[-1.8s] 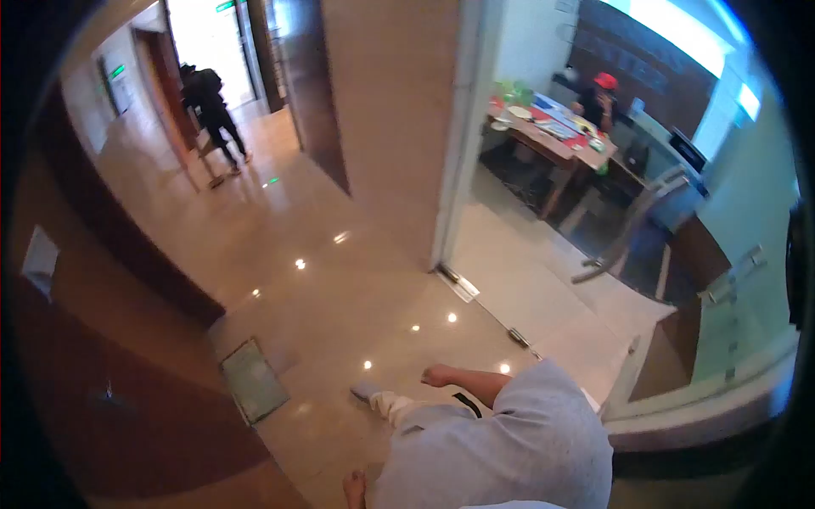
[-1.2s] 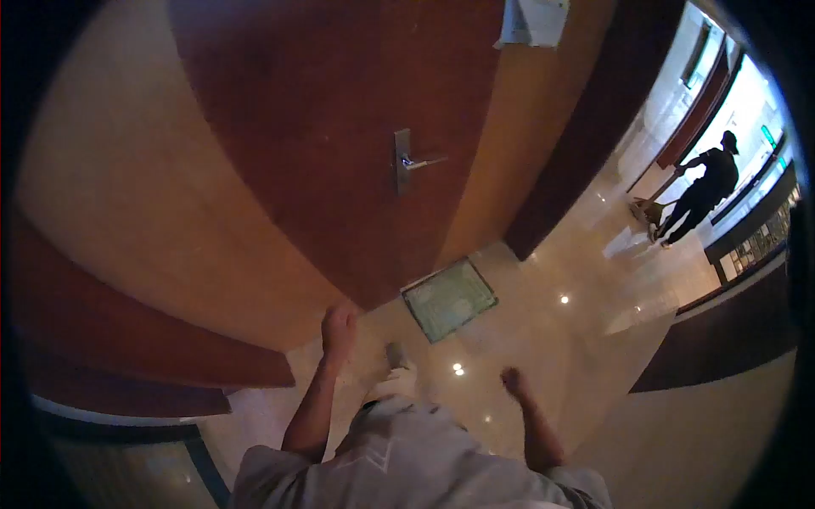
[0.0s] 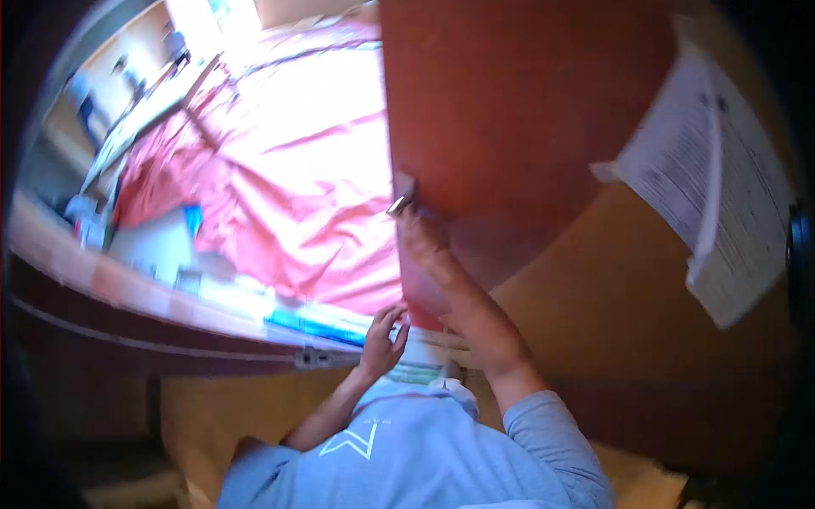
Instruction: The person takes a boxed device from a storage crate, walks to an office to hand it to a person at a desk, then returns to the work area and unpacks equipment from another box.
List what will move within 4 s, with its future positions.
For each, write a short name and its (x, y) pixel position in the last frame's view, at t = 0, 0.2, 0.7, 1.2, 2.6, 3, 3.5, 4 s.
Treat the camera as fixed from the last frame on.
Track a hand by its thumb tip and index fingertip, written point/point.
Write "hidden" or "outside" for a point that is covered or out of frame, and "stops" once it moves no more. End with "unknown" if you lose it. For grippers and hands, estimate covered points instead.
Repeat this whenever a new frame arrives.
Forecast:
reddish-brown wooden door: (522, 165) (528, 182) (536, 161) (555, 204) hidden hidden hidden hidden
left hand: (406, 326)/(404, 308) (411, 323)/(405, 314) (358, 319)/(351, 323) (313, 250)/(314, 255) (317, 112)/(316, 118) (363, 54)/(362, 57) (349, 56)/(348, 60) (366, 21)/(364, 23)
right hand: (402, 217)/(409, 215) (407, 214)/(414, 211) (426, 206)/(431, 196) (409, 227)/(412, 225) (428, 126)/(432, 131) (409, 85)/(410, 89) (420, 35)/(421, 37) (415, 38)/(418, 42)

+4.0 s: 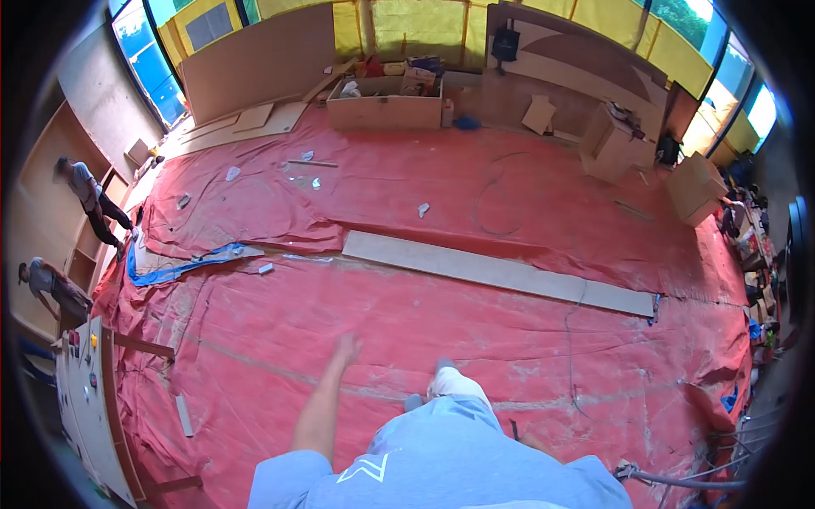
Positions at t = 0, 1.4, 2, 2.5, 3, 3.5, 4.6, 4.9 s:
left hand: (361, 346)/(356, 341) (335, 134)/(333, 135) (336, 126)/(336, 130) (341, 82)/(340, 85) (341, 102)/(344, 104) (360, 79)/(362, 82) (389, 71)/(387, 73) (391, 69)/(389, 71)
right hand: (508, 439)/(511, 445) (431, 175)/(435, 179) (416, 78)/(416, 80) (408, 98)/(413, 103) (419, 74)/(421, 72) (421, 75)/(420, 74) (404, 65)/(403, 65) (400, 68)/(403, 71)

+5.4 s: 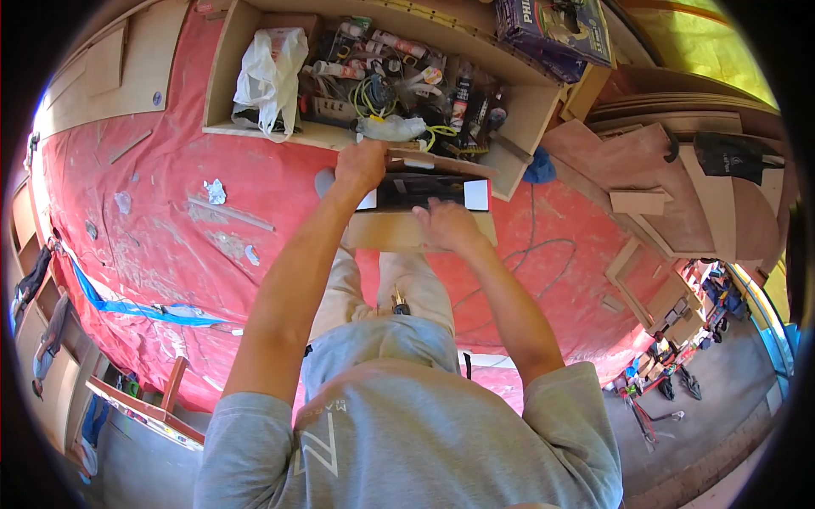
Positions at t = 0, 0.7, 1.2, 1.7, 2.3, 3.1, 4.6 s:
red and white cardboard product box: (420, 197) (452, 178) (445, 189) (442, 201) stops
small yellow packet with white paper scraps: hidden hidden hidden (458, 198) (450, 214) (450, 213) (463, 254)
left hand: (383, 158)/(379, 154) (413, 148)/(415, 148) (413, 151)/(414, 152) (414, 166)/(412, 165) (417, 166)/(413, 162) (417, 168)/(411, 163) (416, 166)/(419, 155)
right hand: (420, 211)/(434, 213) (460, 184)/(462, 181) (445, 200)/(448, 200) (462, 230)/(459, 211) (473, 239)/(470, 222) (471, 239)/(465, 230) (480, 262)/(477, 258)

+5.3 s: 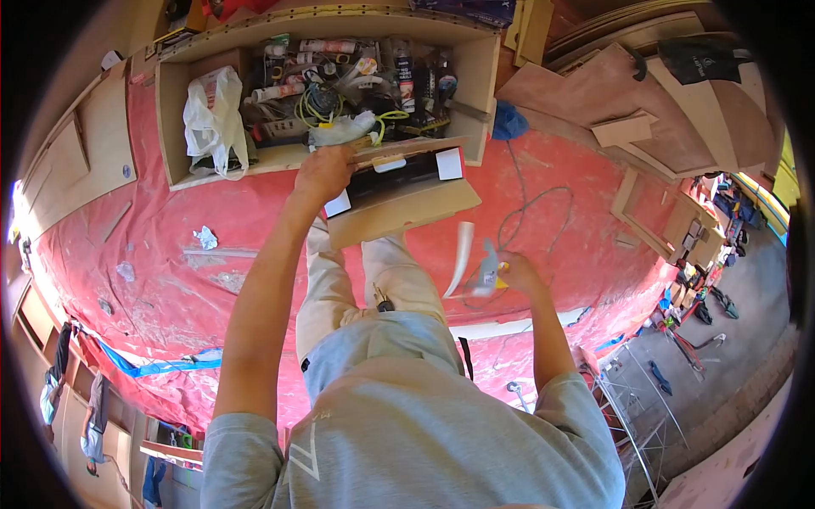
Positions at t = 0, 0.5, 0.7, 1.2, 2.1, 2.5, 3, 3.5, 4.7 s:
red and white cardboard product box: (397, 185) (398, 179) (396, 176) (394, 183) (395, 184) (395, 180) (398, 187) (396, 191) (392, 201)
left hand: (355, 167)/(350, 158) (350, 147)/(348, 145) (345, 148)/(347, 147) (349, 155)/(346, 153) (353, 151)/(349, 150) (349, 146)/(346, 145) (357, 162)/(354, 155) (355, 162)/(351, 160) (353, 176)/(351, 172)
right hand: (497, 268)/(495, 258) (379, 208)/(392, 188) (384, 206)/(396, 185) (401, 188)/(406, 183) (407, 181)/(408, 178) (374, 173)/(371, 161) (357, 169)/(347, 152) (388, 189)/(383, 183) (410, 218)/(401, 209)

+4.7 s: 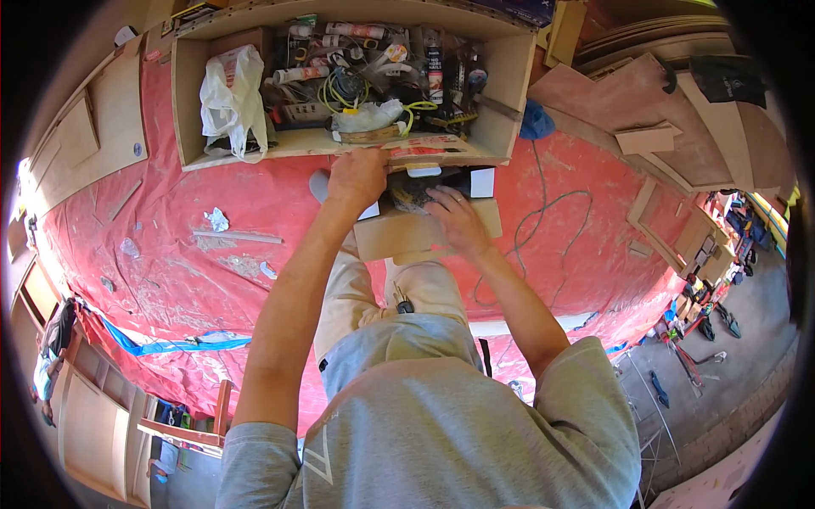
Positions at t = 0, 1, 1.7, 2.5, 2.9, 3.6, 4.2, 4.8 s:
red and white cardboard product box: (424, 197) (423, 185) (423, 189) (424, 201) (426, 190) (422, 182) (416, 187) (419, 175)
clear plastic blister packaging: hidden hidden hidden (412, 219) (411, 211) (422, 200) (432, 219) (434, 213)
left hand: (384, 168)/(383, 163) (385, 158)/(380, 155) (382, 160)/(380, 157) (380, 150)/(387, 144) (375, 145)/(381, 141) (380, 143)/(380, 143) (384, 152)/(384, 145) (388, 132)/(381, 130)
right hand: (441, 216)/(432, 205) (426, 186)/(431, 181) (418, 181)/(422, 170) (445, 231)/(424, 204) (439, 212)/(425, 187) (403, 196)/(394, 181) (429, 270)/(411, 250) (424, 251)/(413, 227)

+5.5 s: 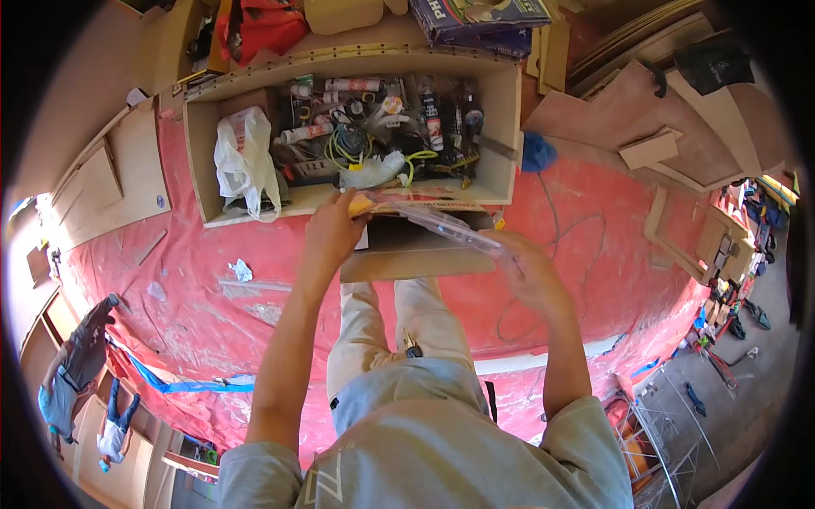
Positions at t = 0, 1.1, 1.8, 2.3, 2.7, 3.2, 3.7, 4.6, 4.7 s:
red and white cardboard product box: (420, 238) (408, 221) (414, 230) (415, 225) (414, 231) (414, 231) (408, 219) (410, 216) (413, 228)
clear plastic blister packaging: (439, 225) (481, 191) (507, 191) (507, 178) (507, 186) (510, 180) (505, 176) (543, 186) (549, 184)
left hand: (367, 218)/(355, 188) (330, 231)/(318, 224) (370, 262)/(373, 254) (428, 217)/(426, 212) (421, 215)/(418, 209) (410, 247)/(406, 238) (393, 209)/(390, 202) (422, 189)/(418, 178) (416, 195)/(413, 184)
right hand: (495, 250)/(485, 235) (506, 202)/(500, 194) (528, 208)/(521, 205) (529, 191)/(531, 189) (533, 197)/(529, 193) (531, 196)/(530, 194) (526, 186)/(526, 175) (547, 191)/(548, 182) (545, 189)/(547, 176)

